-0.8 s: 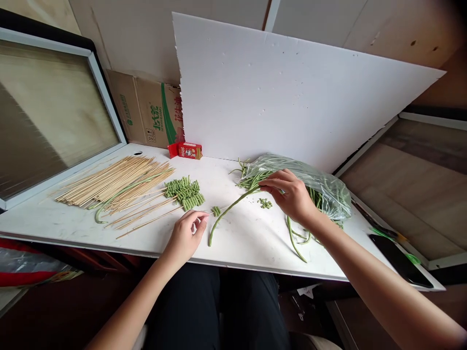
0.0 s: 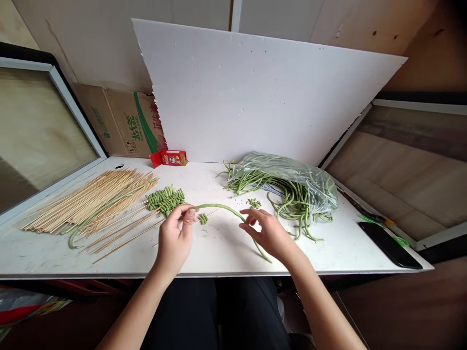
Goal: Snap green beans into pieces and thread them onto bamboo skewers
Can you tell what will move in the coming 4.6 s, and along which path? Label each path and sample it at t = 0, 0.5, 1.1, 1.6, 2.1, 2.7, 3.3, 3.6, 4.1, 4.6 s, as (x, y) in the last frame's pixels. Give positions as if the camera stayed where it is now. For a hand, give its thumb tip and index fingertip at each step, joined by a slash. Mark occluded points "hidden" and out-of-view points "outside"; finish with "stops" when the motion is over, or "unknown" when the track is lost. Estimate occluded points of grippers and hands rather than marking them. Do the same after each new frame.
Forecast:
long green bean: (212, 205) (213, 181) (189, 205) (180, 242) (173, 252) (162, 271) stops
left hand: (193, 210)/(195, 211) (208, 187)/(208, 196) (202, 226)/(198, 231) (190, 243)/(188, 226) (232, 239)/(236, 235) (224, 240)/(229, 237) (229, 242)/(231, 238) (231, 244)/(231, 244) (227, 243)/(228, 252) (228, 242)/(229, 250)
right hand: (241, 224)/(239, 216) (246, 231)/(249, 207) (246, 229)/(238, 232) (242, 234)/(234, 234) (236, 239)/(235, 234) (237, 233)/(236, 233) (234, 236)/(234, 240) (235, 241)/(235, 245) (231, 244)/(235, 252) (243, 238)/(244, 244)

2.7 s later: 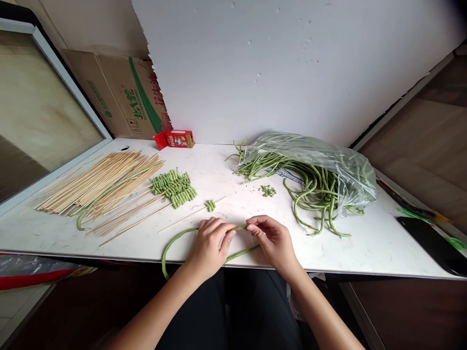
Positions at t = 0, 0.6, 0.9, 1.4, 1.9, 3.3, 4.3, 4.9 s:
long green bean: (164, 262) (161, 263) (162, 264) (163, 264) (163, 263) (150, 291) (157, 272) (187, 300)
left hand: (233, 231)/(238, 228) (238, 234)/(241, 229) (240, 237)/(241, 237) (237, 236)/(238, 245) (237, 234)/(238, 243) (235, 232)/(236, 233) (237, 235)/(238, 232) (230, 230)/(235, 220)
right hand: (249, 225)/(247, 224) (244, 229)/(244, 232) (246, 233)/(245, 238) (241, 238)/(245, 246) (256, 233)/(257, 238) (237, 306)/(232, 313) (247, 232)/(246, 224) (264, 215)/(264, 214)

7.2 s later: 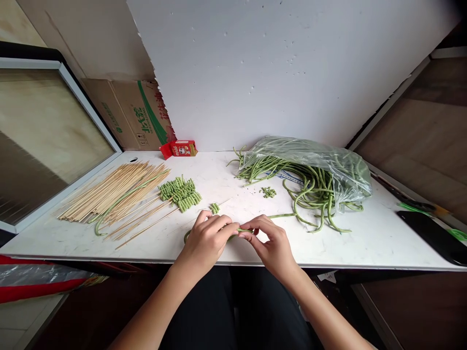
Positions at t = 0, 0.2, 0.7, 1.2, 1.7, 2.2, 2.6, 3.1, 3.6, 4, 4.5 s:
long green bean: (187, 236) (187, 237) (231, 246) (230, 247) (230, 249) (231, 247) (232, 246) (232, 244) (225, 250) (228, 247) (232, 246)
left hand: (229, 227)/(238, 229) (227, 227)/(236, 235) (234, 230)/(237, 240) (235, 234)/(239, 245) (238, 231)/(238, 240) (240, 229)/(239, 238) (242, 232)/(239, 239) (235, 227)/(236, 235) (227, 221)/(237, 210) (232, 226)/(234, 212) (236, 227)/(242, 218)
right hand: (241, 233)/(241, 230) (242, 231)/(241, 233) (244, 234)/(240, 238) (242, 236)/(241, 241) (241, 232)/(241, 237) (245, 233)/(240, 233) (246, 231)/(243, 235) (245, 229)/(243, 231) (252, 215)/(246, 209) (262, 224)/(256, 213) (245, 232)/(243, 229)

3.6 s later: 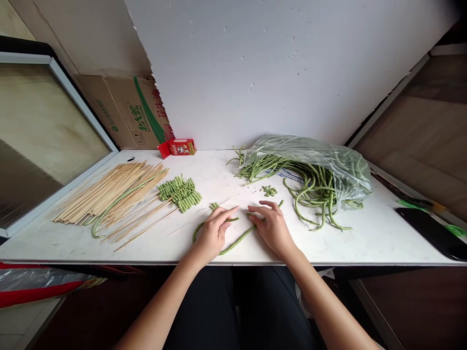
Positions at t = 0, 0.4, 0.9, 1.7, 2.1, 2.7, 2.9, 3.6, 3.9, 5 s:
long green bean: (228, 250) (230, 247) (235, 246) (237, 255) (237, 257) (234, 255) (232, 257) (234, 257) (237, 260) (240, 262)
left hand: (229, 221)/(239, 209) (234, 225)/(236, 212) (238, 227)/(244, 217) (239, 230)/(243, 241) (237, 232)/(243, 244) (234, 223)/(236, 224) (233, 222)/(236, 223) (230, 221)/(240, 212) (233, 222)/(239, 215) (244, 231)/(244, 237)
right hand: (253, 214)/(248, 208) (264, 223)/(258, 213) (247, 231)/(245, 229) (255, 235)/(248, 240) (250, 235)/(248, 243) (257, 209)/(250, 207) (256, 209)/(248, 208) (239, 232)/(237, 219) (246, 225)/(243, 220) (256, 231)/(249, 235)

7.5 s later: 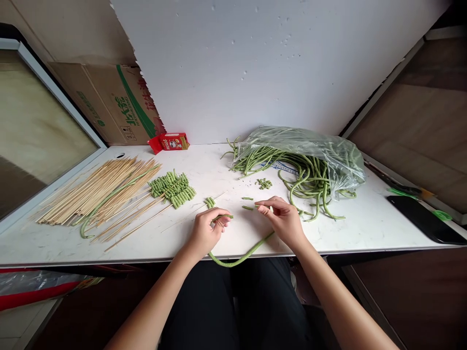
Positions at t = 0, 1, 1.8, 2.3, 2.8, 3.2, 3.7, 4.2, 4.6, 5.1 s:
long green bean: (242, 260) (241, 260) (243, 262) (244, 257) (248, 255) stops
short green bean piece: (259, 205) (246, 205) stops
left hand: (228, 215)/(231, 219) (229, 216)/(232, 216) (236, 223)/(238, 214) (233, 218)/(236, 213) (236, 223)/(238, 225) (235, 225)/(238, 233) (236, 221)/(237, 228) (235, 220)/(234, 231) (231, 215)/(231, 226) (229, 212)/(233, 220)
right hand: (257, 206)/(256, 205) (246, 207)/(247, 198) (240, 220)/(235, 217) (241, 218)/(237, 215) (246, 218)/(238, 225) (241, 222)/(239, 230) (244, 217)/(237, 221) (245, 218)/(237, 223) (238, 220)/(236, 225) (260, 202)/(253, 196)

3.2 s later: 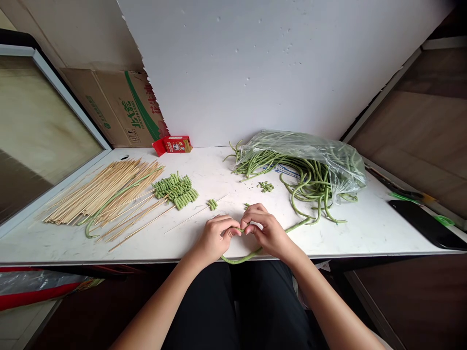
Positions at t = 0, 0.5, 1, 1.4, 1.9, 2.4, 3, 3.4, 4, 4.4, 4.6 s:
left hand: (238, 226)/(241, 235) (239, 223)/(240, 230) (238, 222)/(237, 233) (234, 216)/(234, 227) (232, 214)/(236, 222) (229, 213)/(237, 221) (232, 216)/(240, 217) (234, 216)/(240, 213) (242, 221)/(240, 206) (240, 220)/(241, 218) (242, 220)/(243, 219)
right hand: (244, 224)/(242, 232) (247, 219)/(240, 223) (248, 220)/(240, 225) (241, 221)/(239, 227) (262, 204)/(256, 198) (260, 205)/(254, 204) (260, 206)/(252, 203) (261, 206)/(253, 199) (246, 216)/(238, 214) (249, 214)/(244, 211) (248, 216)/(243, 216)

